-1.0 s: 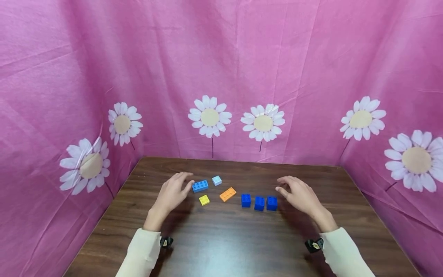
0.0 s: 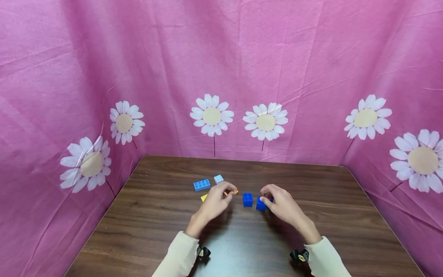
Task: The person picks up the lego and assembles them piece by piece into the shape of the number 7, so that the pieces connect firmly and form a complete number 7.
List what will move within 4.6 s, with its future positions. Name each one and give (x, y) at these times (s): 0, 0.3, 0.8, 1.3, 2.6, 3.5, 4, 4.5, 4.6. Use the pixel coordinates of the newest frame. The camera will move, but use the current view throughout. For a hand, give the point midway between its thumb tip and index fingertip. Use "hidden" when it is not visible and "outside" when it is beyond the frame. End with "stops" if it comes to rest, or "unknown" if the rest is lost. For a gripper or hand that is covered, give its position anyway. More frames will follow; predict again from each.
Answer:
dark blue square block: (248, 200) (248, 200) (248, 203) (246, 209) (245, 213) stops
dark blue square block: (260, 205) (260, 205) (260, 203) (257, 204) (256, 206) (254, 199) (249, 200) (247, 203) (246, 204)
left hand: (239, 194) (249, 196) (257, 205) (254, 211) (253, 216) stops
right hand: (266, 198) (263, 200) (264, 205) (260, 207) (258, 208) (255, 200) (251, 202) (248, 205) (248, 207)

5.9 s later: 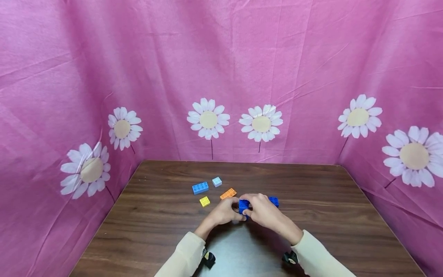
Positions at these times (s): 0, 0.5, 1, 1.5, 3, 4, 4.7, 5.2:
dark blue square block: (274, 202) (274, 202) (274, 202) (274, 202) (274, 202) (273, 204) (272, 203) (264, 196)
left hand: (251, 216) (250, 216) (250, 216) (250, 215) (252, 207) stops
right hand: (245, 208) (245, 208) (245, 207) (245, 208) (254, 206) (275, 205) (275, 205) (267, 197)

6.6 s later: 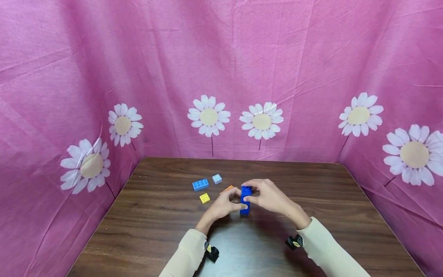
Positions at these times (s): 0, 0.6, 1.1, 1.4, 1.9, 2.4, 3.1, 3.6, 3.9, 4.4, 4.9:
dark blue square block: (244, 211) (244, 211) (245, 210) (244, 211) (244, 211) (245, 211) (244, 209) (247, 208) (249, 206) (249, 204) (254, 203)
dark blue square block: (245, 203) (245, 203) (245, 203) (245, 203) (245, 204) (245, 203) (245, 202) (247, 201) (249, 199) (250, 197) (255, 196)
dark blue square block: (246, 192) (245, 194) (245, 193) (246, 194) (245, 195) (245, 194) (246, 193) (249, 192) (251, 190) (251, 188) (256, 187)
left hand: (251, 204) (251, 204) (251, 205) (251, 205) (251, 205) (251, 205) (244, 197) (236, 189) (239, 191) (237, 195) (236, 196)
right hand: (247, 194) (247, 196) (247, 196) (247, 196) (247, 197) (247, 197) (247, 196) (251, 196) (253, 194) (254, 191) (260, 190)

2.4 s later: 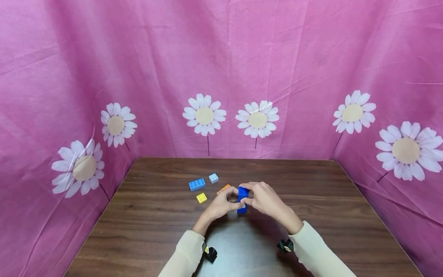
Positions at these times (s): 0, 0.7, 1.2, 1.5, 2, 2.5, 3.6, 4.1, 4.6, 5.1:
dark blue square block: (242, 210) (242, 208) (245, 207) (246, 205) (247, 203) (252, 202) stops
dark blue square block: (243, 202) (243, 201) (245, 200) (247, 198) (248, 196) (252, 195) stops
dark blue square block: (243, 193) (243, 192) (246, 191) (248, 189) (249, 187) (253, 186) stops
orange flat brick: (224, 189) (224, 189) (224, 189) (229, 189) (229, 190) (229, 190) (229, 187) (235, 181) (242, 178) (252, 180)
left hand: (249, 203) (242, 196) (233, 188) (236, 190) (234, 194) (233, 195) (233, 191) (240, 184) (249, 180) (259, 183)
right hand: (244, 196) (244, 195) (249, 195) (250, 193) (252, 190) (257, 188) stops

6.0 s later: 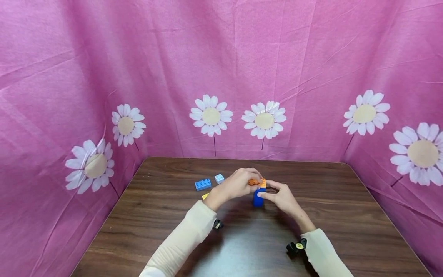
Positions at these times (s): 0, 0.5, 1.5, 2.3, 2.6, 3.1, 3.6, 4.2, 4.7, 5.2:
left hand: (267, 188) (267, 188) (266, 188) (266, 189) (266, 188) (267, 186) (254, 179) (236, 177) (223, 179) (206, 179)
right hand: (264, 189) (264, 189) (264, 190) (264, 190) (264, 188) (264, 189) (264, 189) (268, 190) (270, 213) (244, 214)

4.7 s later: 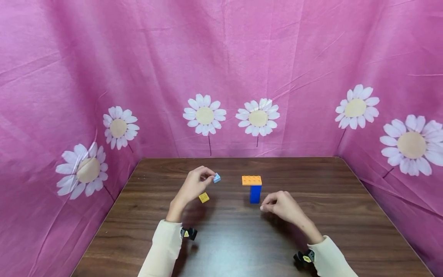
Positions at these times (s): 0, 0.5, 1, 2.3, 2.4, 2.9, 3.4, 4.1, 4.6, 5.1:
sky blue rectangular brick: (197, 184) (197, 184) (197, 184) (199, 185) (199, 185) (199, 184) (206, 181) (213, 173) (211, 171) (213, 166)
small yellow brick: (204, 198) (204, 198) (204, 198) (206, 204) (206, 204) (206, 203) (207, 196) (215, 182) (212, 179) (213, 172)
left hand: (218, 178) (201, 179) (194, 182) (203, 189) (202, 188) (202, 187) (206, 178) (213, 174) (211, 172) (217, 172)
right hand: (266, 210) (240, 212) (223, 202) (210, 207) (210, 207) (210, 206) (211, 195) (218, 183) (216, 179) (221, 174)

